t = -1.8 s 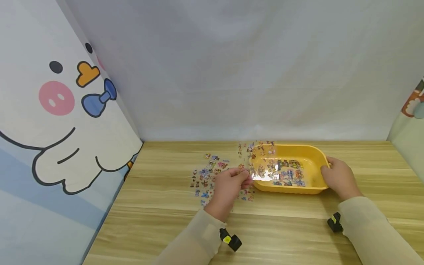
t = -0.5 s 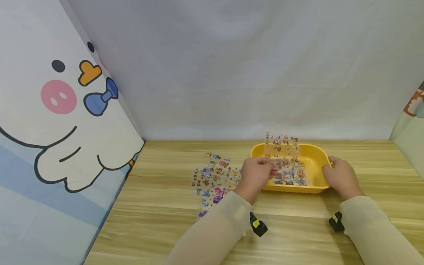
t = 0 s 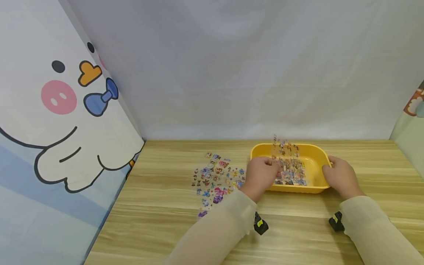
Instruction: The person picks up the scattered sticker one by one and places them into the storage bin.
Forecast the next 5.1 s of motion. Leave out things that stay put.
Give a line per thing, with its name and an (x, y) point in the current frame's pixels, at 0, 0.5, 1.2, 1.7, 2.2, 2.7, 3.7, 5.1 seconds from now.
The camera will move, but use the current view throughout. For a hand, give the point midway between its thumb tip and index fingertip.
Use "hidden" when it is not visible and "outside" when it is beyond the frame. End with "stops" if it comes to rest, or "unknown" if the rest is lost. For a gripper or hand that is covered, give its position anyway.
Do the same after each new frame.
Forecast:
clear sticker sheet with brown and orange figures: (286, 155) (285, 162) (294, 172) stops
left hand: (274, 166) (271, 170) (263, 160) (251, 161) (231, 162) (217, 168) (209, 156) (207, 156)

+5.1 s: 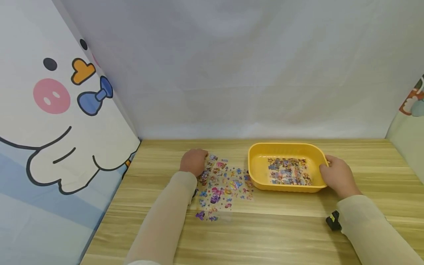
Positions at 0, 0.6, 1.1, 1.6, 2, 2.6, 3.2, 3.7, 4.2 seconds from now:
clear sticker sheet with pastel pink and lilac designs: (213, 167) (212, 165) (207, 164) (206, 155) (212, 150) (218, 154) (228, 158) (245, 162) (261, 161)
left hand: (204, 156) (202, 156) (196, 160) (193, 145) (196, 143) (205, 146) (215, 148) (229, 151) (243, 149)

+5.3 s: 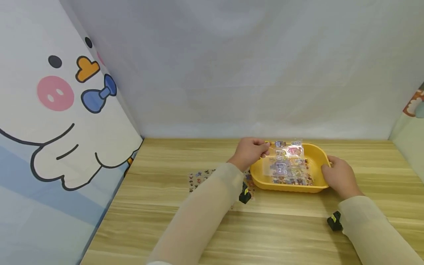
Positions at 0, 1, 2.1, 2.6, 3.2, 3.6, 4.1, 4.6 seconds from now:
clear sticker sheet with pastel pink and lilac designs: (284, 158) (284, 162) (287, 171) stops
left hand: (264, 146) (265, 151) (241, 149) (225, 159) (202, 165) (197, 165) (193, 171) (193, 174)

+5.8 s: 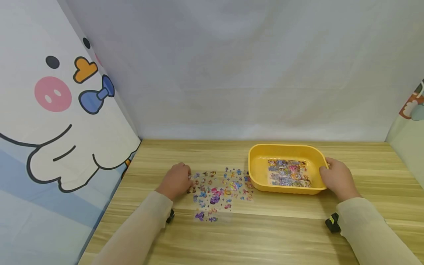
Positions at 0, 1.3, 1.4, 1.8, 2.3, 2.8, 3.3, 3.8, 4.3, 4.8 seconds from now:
clear sticker sheet with small cartoon characters: (202, 182) (201, 177) (201, 175) (200, 168) (201, 161) (204, 158) (213, 157) (221, 156) (232, 156) (253, 155)
left hand: (191, 176) (189, 174) (188, 173) (186, 167) (189, 166) (194, 163) (202, 164) (209, 161) (220, 161) (241, 160)

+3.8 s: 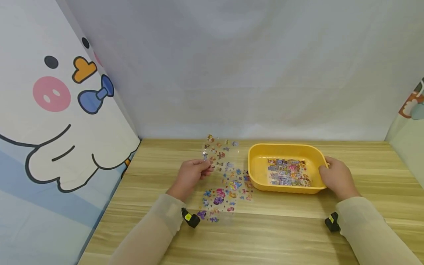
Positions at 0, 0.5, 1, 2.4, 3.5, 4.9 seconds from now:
clear sticker sheet with small cartoon characters: (221, 156) (232, 155) (253, 154) (284, 171) stops
left hand: (209, 161) (220, 161) (240, 159) (269, 171) (244, 166) (212, 184)

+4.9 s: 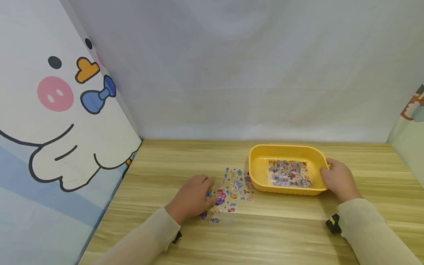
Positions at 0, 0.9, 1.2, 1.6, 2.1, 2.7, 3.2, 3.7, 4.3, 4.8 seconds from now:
clear sticker sheet with purple and pink ponies: (218, 205) (217, 205) (216, 205) (216, 205) (214, 202) (211, 197) (212, 191) (213, 187) (214, 184) (221, 182)
left hand: (213, 185) (211, 189) (210, 190) (208, 193) (206, 190) (201, 190) (200, 187) (198, 186) (203, 183) (208, 181)

